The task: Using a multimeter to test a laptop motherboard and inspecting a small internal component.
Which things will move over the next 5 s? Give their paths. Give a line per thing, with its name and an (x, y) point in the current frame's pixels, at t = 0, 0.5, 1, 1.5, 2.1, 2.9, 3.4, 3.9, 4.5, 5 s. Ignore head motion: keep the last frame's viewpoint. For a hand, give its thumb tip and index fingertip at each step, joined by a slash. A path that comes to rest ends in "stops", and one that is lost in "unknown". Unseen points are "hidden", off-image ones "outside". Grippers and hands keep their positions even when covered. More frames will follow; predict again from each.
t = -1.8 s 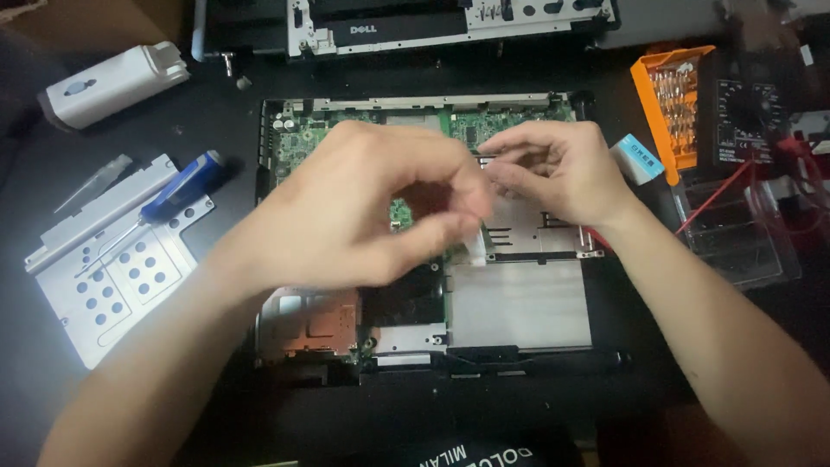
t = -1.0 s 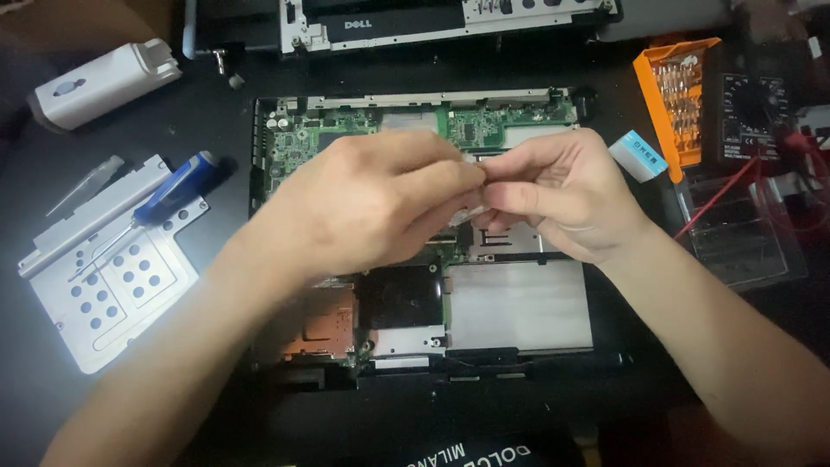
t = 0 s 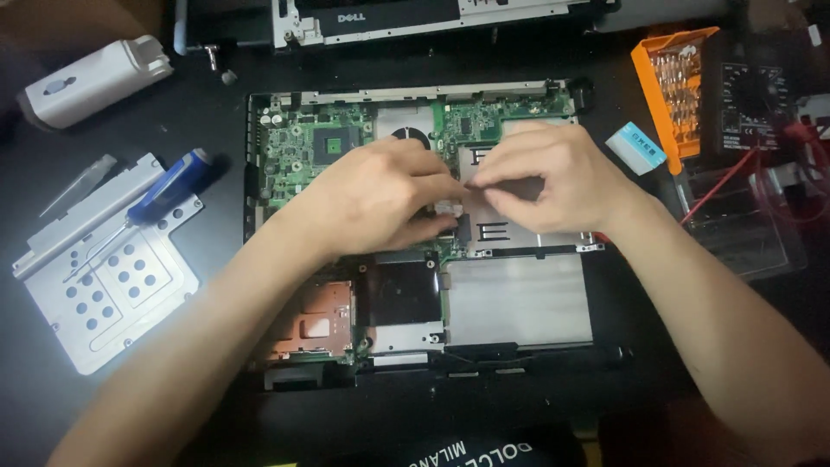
small white module with black cable: (449, 208) (446, 209) (447, 208) (450, 215) (438, 201) (463, 148) (448, 147) (432, 237) (446, 188) (382, 126)
left hand: (453, 221)/(464, 201) (445, 225)/(451, 205) (429, 227)/(459, 195) (436, 236)/(458, 193) (420, 212)/(453, 184) (434, 119)/(460, 120) (462, 162)/(454, 140) (435, 244)/(440, 216) (454, 221)/(441, 160) (377, 118)/(382, 93)
right hand: (483, 190)/(471, 185) (481, 192)/(467, 192) (462, 231)/(462, 211) (465, 221)/(464, 215) (488, 167)/(477, 160) (487, 156)/(483, 139) (462, 172)/(483, 145) (564, 133)/(523, 84) (497, 167)/(477, 125) (516, 158)/(504, 164)

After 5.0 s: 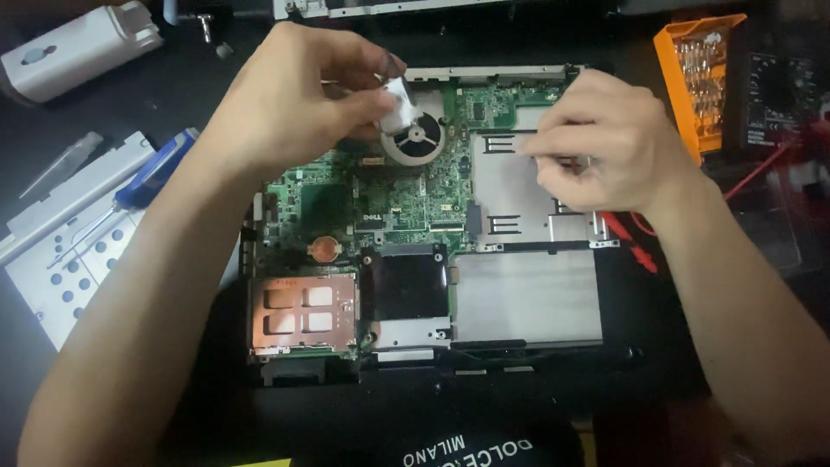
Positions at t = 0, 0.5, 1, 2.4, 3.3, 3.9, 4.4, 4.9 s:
small white module with black cable: (397, 108) (384, 131) (359, 97) (417, 142) (437, 177) (443, 187) (430, 192) (435, 194)
open laptop base with green motherboard: (427, 222) (427, 222) (424, 220) (425, 255) (414, 259) (423, 232) (420, 221) (407, 233)
left hand: (392, 99)/(397, 72) (383, 123)/(376, 121) (354, 89)/(347, 83) (411, 134)/(411, 130) (439, 174)/(433, 165) (438, 176)/(439, 165) (434, 188)/(428, 168) (441, 183)/(432, 161)
right hand: (537, 147)/(524, 153) (517, 180)/(495, 190) (533, 104)/(567, 53) (584, 106)/(589, 115) (570, 111)/(581, 132) (571, 90)/(582, 65) (567, 92)/(583, 67) (456, 234)/(459, 201)

